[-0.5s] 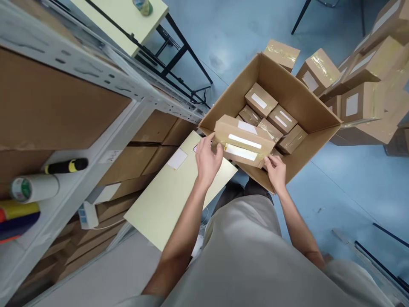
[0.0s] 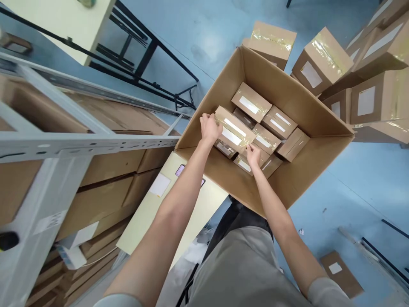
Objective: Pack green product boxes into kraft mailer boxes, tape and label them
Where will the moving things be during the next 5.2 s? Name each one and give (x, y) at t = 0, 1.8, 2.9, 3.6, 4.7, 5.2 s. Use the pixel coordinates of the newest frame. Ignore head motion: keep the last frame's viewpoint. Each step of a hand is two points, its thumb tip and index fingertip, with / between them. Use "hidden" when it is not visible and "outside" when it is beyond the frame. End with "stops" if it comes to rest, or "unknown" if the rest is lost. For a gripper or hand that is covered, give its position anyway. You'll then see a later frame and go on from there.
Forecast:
left hand: (218, 126)/(217, 120) (182, 230)/(185, 230) outside outside outside outside
right hand: (244, 144)/(241, 147) (211, 170)/(221, 163) outside outside outside outside

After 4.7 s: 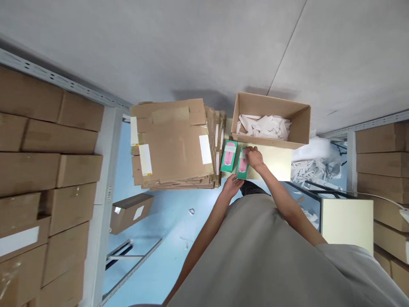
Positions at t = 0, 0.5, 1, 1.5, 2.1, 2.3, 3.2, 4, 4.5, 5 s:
green product box: (243, 164) (258, 177) (311, 222) (391, 265) outside (407, 292) (407, 273) outside (403, 274) (395, 272)
left hand: (237, 174)/(236, 174) (242, 182)/(241, 183) (278, 210)/(281, 209) (372, 242)/(369, 234) outside outside (383, 256)/(379, 246) (381, 263)/(371, 244) (373, 261)/(365, 244) (366, 261)/(365, 247)
right hand: (247, 155)/(245, 148) (268, 174)/(264, 165) (315, 229)/(314, 217) (365, 260)/(378, 259) (365, 267)/(358, 263) (369, 274)/(359, 269) (387, 276)/(375, 267) (401, 275)/(388, 270) (392, 271)/(379, 262) (381, 260)/(375, 262)

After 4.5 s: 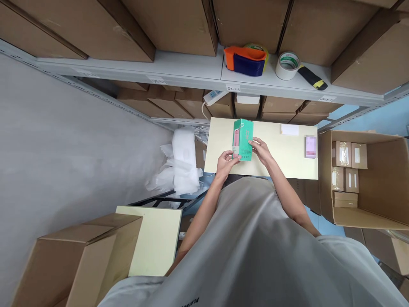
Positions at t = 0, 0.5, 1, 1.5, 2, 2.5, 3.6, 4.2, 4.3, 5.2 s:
right hand: (248, 141)/(251, 139) (243, 144)/(254, 140) (243, 144)/(251, 142) (239, 145)/(251, 135) (242, 147)/(249, 137) (237, 147)/(251, 134) (237, 145)/(253, 133) (243, 145)/(251, 134) (243, 144)/(252, 133) (245, 142)/(255, 133)

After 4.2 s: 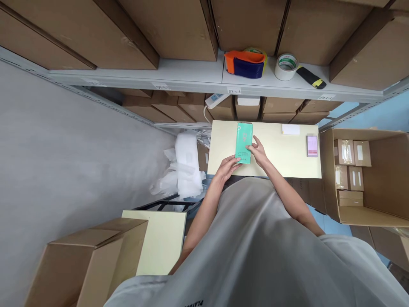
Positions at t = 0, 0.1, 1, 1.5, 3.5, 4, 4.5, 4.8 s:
green product box: (243, 142) (244, 142) (246, 142) (243, 143) (237, 155) (247, 145) (246, 147) (248, 154)
right hand: (245, 145)/(253, 134) (245, 144)/(254, 134) (247, 143)/(257, 133) (241, 146)/(257, 131) (239, 174)/(236, 166) (255, 140)/(259, 135) (250, 142)/(247, 153) (252, 151)/(249, 163)

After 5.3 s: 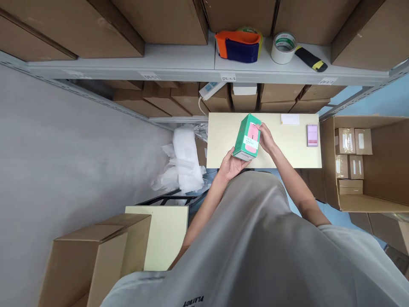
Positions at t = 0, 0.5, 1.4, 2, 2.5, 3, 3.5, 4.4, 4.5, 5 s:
green product box: (247, 138) (239, 132) (238, 140) (217, 133) (214, 129) stops
left hand: (237, 144)/(244, 147) (239, 149)/(231, 139) (234, 157)/(228, 152) (215, 146)/(213, 144) (212, 139)/(210, 141) (195, 152)/(196, 150) (159, 238)/(163, 234) outside outside outside
right hand: (256, 122)/(256, 126) (250, 122)/(252, 111) (240, 129)/(242, 125) (214, 122)/(219, 119) (215, 119)/(219, 115) (191, 136)/(195, 133) (158, 225)/(162, 218) outside outside outside

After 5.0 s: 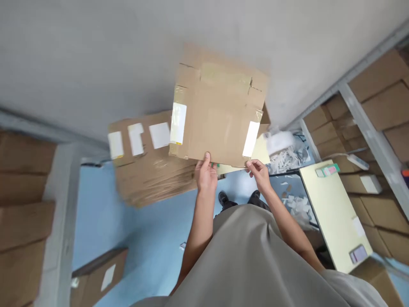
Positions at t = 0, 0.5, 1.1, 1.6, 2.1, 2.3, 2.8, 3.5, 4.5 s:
foldable kraft mailer box: (219, 109) (324, 149) (346, 198) (349, 206) (355, 203) (352, 204) (355, 204) (352, 205) (346, 206)
left hand: (208, 152)/(208, 153) (317, 163)/(306, 159) (339, 185)/(330, 181) (339, 185)/(339, 183) (355, 182)/(352, 182) (355, 185)/(354, 183) (358, 188)/(358, 188) (360, 201)/(354, 196) (357, 198)/(350, 195)
right hand: (248, 161)/(248, 165) (366, 185)/(360, 185) (365, 223)/(367, 223) (362, 227)/(360, 227) (373, 227)/(364, 227) (369, 222)/(365, 227) (381, 225)/(377, 225) (383, 222)/(366, 218) (372, 219)/(367, 220)

